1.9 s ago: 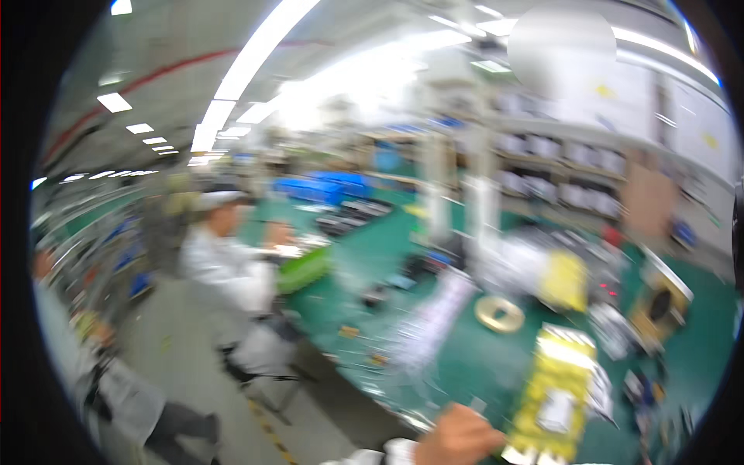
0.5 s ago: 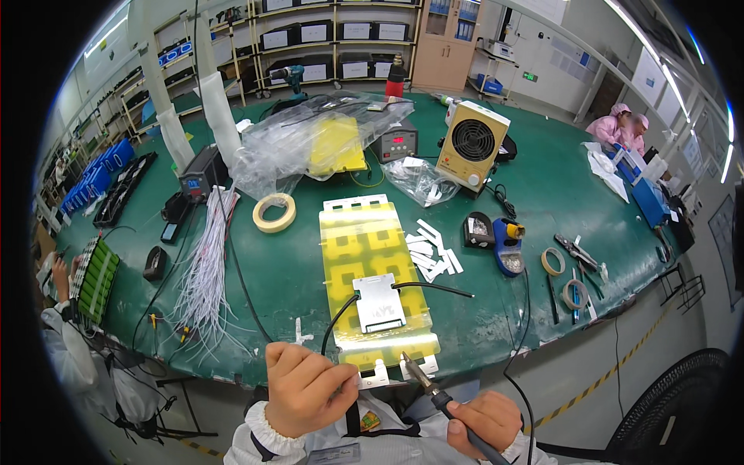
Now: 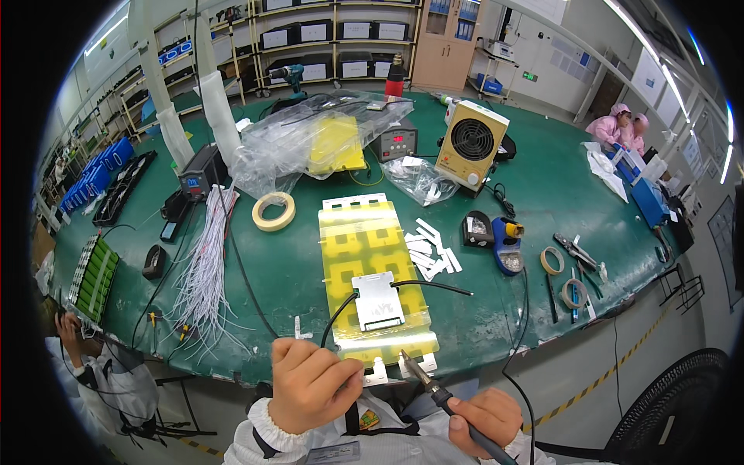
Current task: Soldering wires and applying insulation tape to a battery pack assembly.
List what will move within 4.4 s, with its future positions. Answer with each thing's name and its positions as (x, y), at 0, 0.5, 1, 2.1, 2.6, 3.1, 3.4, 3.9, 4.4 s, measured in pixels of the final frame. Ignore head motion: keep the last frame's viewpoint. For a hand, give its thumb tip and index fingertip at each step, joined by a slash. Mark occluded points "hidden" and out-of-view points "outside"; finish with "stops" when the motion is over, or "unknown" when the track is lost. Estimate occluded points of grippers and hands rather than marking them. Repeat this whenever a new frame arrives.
solder wire in black sleeve: (260, 314) (265, 312) (270, 312) (283, 300) (278, 299) (260, 307) (275, 303) (284, 292) (282, 287)
left hand: (350, 373)/(353, 370) (353, 373)/(358, 370) (359, 373)/(363, 369) (369, 367)/(368, 364) (375, 360)/(374, 359) (358, 356)/(359, 353) (366, 355)/(364, 351) (380, 354)/(378, 349) (381, 350)/(379, 345)
right hand: (452, 415)/(453, 404) (458, 413)/(459, 405) (451, 415)/(453, 406) (447, 416)/(449, 407) (444, 411)/(446, 401) (440, 401)/(444, 393) (444, 397)/(446, 391) stops

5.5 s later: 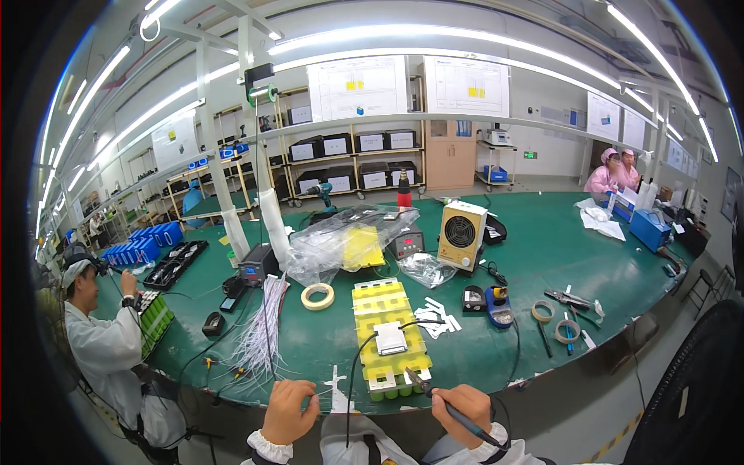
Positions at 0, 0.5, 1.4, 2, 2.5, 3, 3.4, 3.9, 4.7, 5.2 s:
soldering iron: (449, 407) (448, 405) (445, 402) (438, 407) stops
solder wire in black sleeve: (271, 355) (268, 381) (290, 347) (303, 338) (310, 338) (311, 338) (312, 338) (319, 336) (285, 352) (282, 342)
left hand: (315, 398)/(316, 396) (324, 428)/(321, 427) (342, 383)/(340, 380) (362, 380)/(360, 375) (364, 380)/(361, 376) (373, 378)/(370, 375) (379, 375)/(376, 373) (389, 373)/(384, 370) (347, 378)/(347, 373) (362, 374)/(362, 372)
right hand: (437, 398)/(437, 393) (436, 398)/(438, 392) (434, 394)/(434, 388) (427, 398)/(426, 393) stops

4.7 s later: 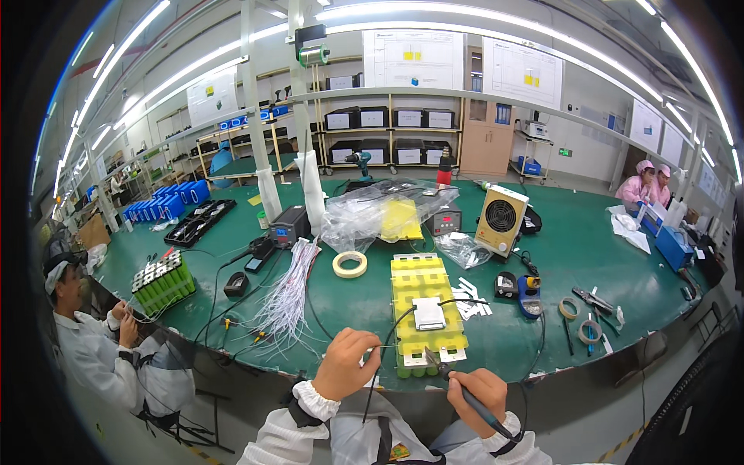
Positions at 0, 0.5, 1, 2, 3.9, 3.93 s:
solder wire in black sleeve: (317, 319) (314, 307) (333, 302) (359, 308) (332, 308) (332, 308)
left hand: (379, 352)/(380, 346) (395, 349)/(395, 346) (402, 349)/(402, 347) (426, 348)/(425, 343) (403, 351)/(402, 348) (404, 350)/(403, 348)

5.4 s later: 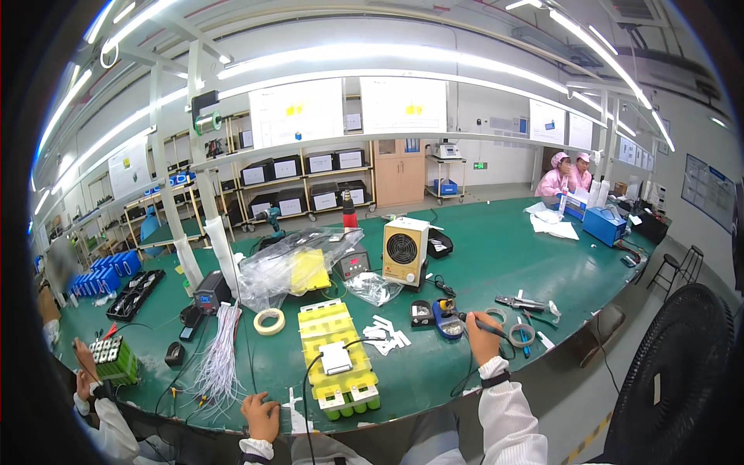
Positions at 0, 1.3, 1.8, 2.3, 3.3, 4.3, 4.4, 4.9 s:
soldering iron: (472, 321) (452, 310) stops
thin masking tape roll: (495, 317) hidden (491, 347) (393, 464) outside outside outside outside
left hand: (277, 411)/(276, 407) outside outside outside outside outside outside outside

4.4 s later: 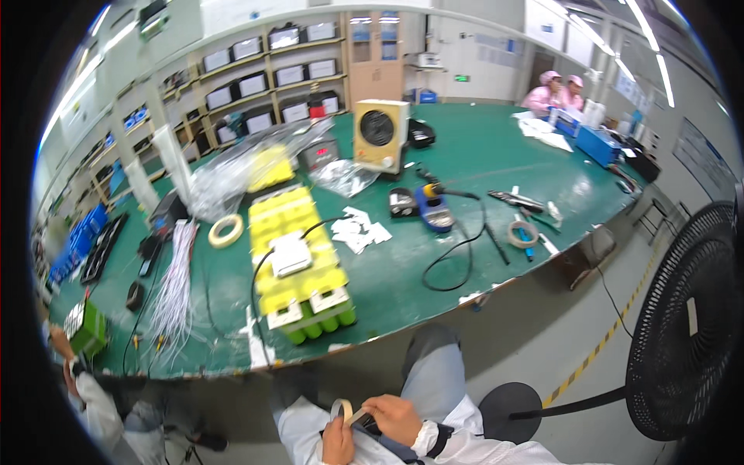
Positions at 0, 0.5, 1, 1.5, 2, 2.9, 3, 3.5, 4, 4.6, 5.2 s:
thin masking tape roll: (342, 412) (369, 414) (402, 427) (508, 286) (499, 205) (492, 216) stops
strip of masking tape: (358, 415) (380, 417) (439, 313) (528, 247) (496, 198) (377, 398) (381, 391) (377, 422) (337, 385) (334, 383) (325, 383)
long black battery cable: (253, 302) (253, 302) (253, 302) (253, 302) (253, 302) (238, 334) (234, 314) (245, 310) (240, 318) (238, 315) (239, 309)
left hand: (345, 425)/(345, 418) (365, 420)/(372, 418) (380, 427)/(386, 439) (361, 411)/(369, 395) (336, 422)/(347, 415) (270, 427)/(267, 411) (299, 430)/(291, 414) (324, 383)/(320, 371) (323, 397)/(321, 382) (324, 397)/(320, 389) (314, 396)/(301, 374)
right hand: (364, 410)/(365, 407) (386, 408)/(384, 407) (441, 394)/(454, 348) (519, 300)/(543, 267) (506, 218)/(509, 194) (378, 400)/(367, 356) (375, 399)/(362, 365) (369, 408)/(348, 391) (340, 394)/(330, 350) (330, 397)/(325, 350) (326, 398)/(326, 380)

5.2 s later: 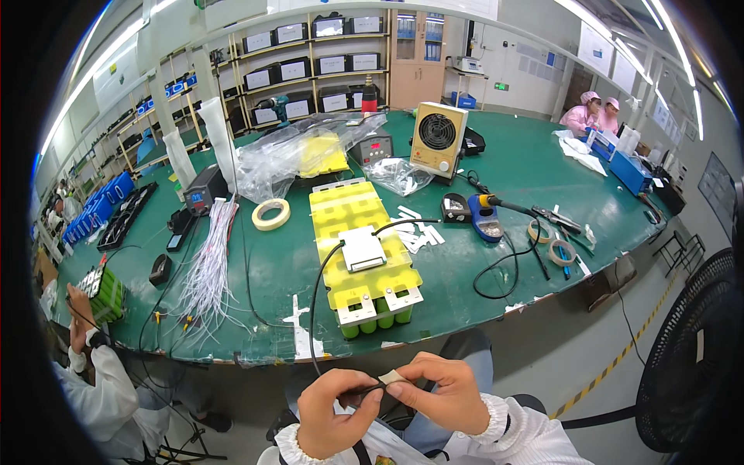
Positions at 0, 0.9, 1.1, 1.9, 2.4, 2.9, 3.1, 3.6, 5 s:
strip of masking tape: (392, 378) (386, 361) (384, 358) (365, 385) (353, 385) (374, 374) (374, 375) (377, 386) (411, 409)
long black battery cable: (314, 300) hidden hidden (320, 293) (316, 293) (319, 295) (320, 296) (323, 298) (313, 316)
left hand: (378, 391)/(370, 369) (370, 353)/(374, 350) (379, 361)/(383, 357) (364, 382)/(367, 379) (344, 377)/(350, 379) (368, 385)/(360, 373) (365, 380)/(358, 372) (365, 390)/(367, 386) (393, 398)/(387, 389)
right hand: (391, 393)/(391, 375) (376, 366)/(378, 358) (393, 366)/(394, 360) (378, 393)/(381, 385) (364, 394)/(367, 383) (379, 386)/(384, 373) (376, 391)/(382, 376) (383, 385)/(378, 374) (413, 399)/(400, 395)

